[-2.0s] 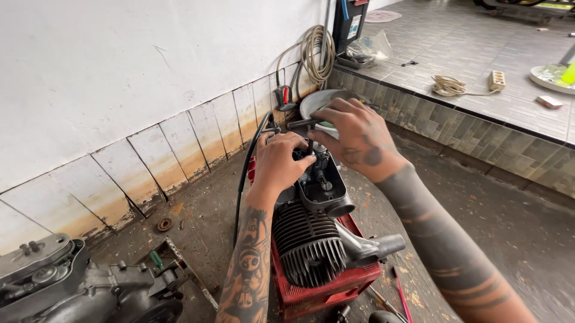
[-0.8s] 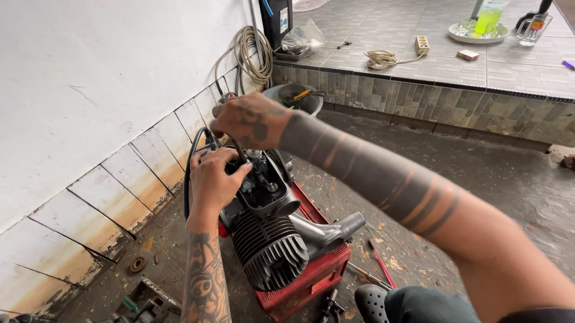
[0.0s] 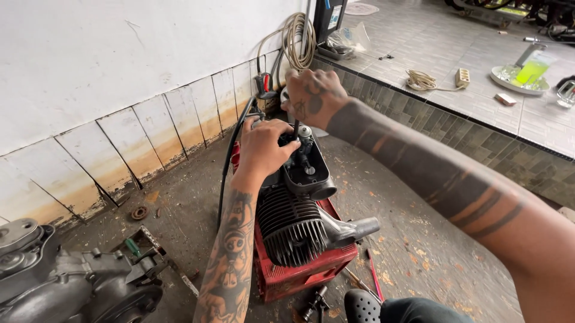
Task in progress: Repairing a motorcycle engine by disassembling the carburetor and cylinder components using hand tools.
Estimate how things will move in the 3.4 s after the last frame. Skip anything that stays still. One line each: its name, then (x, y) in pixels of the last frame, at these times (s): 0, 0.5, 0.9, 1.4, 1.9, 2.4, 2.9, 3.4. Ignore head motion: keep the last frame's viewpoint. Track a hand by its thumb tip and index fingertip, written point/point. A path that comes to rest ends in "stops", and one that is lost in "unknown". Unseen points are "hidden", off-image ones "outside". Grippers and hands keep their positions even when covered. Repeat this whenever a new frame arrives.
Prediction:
right hand: (288, 111)/(296, 83) (317, 122)/(293, 105) (277, 122)/(294, 98) (279, 110)/(291, 95) (290, 89)/(293, 85) (292, 151)/(290, 114) (274, 113)/(297, 117) (274, 113)/(292, 114)

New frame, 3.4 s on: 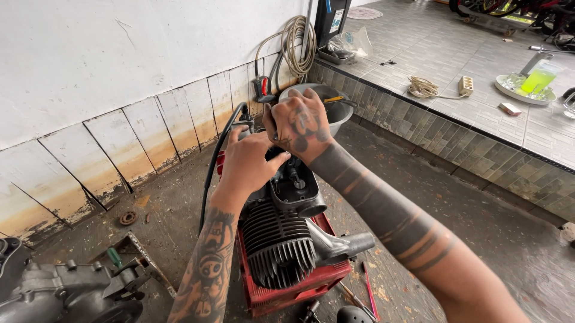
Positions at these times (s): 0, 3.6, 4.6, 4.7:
metal T-handle socket wrench: (275, 136) (406, 310) stops
left hand: (284, 154)/(281, 140) outside outside outside
right hand: (260, 121)/(279, 123) outside outside outside

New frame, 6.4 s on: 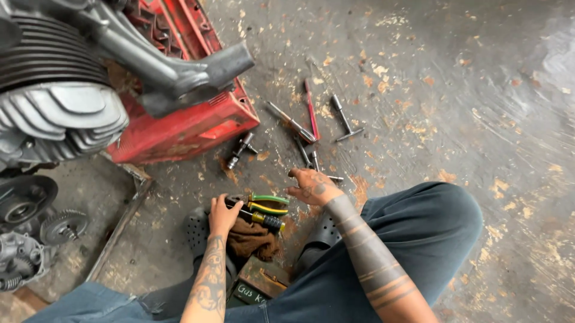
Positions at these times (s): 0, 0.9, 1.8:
green and yellow pliers: (263, 204) (285, 191) (288, 190)
yellow and black screwdriver: (261, 218) (267, 206) (267, 206)
brown rag: (252, 240) (252, 240) (266, 240)
left hand: (242, 204)/(227, 198) (271, 169)/(271, 164) (269, 234)/(257, 212)

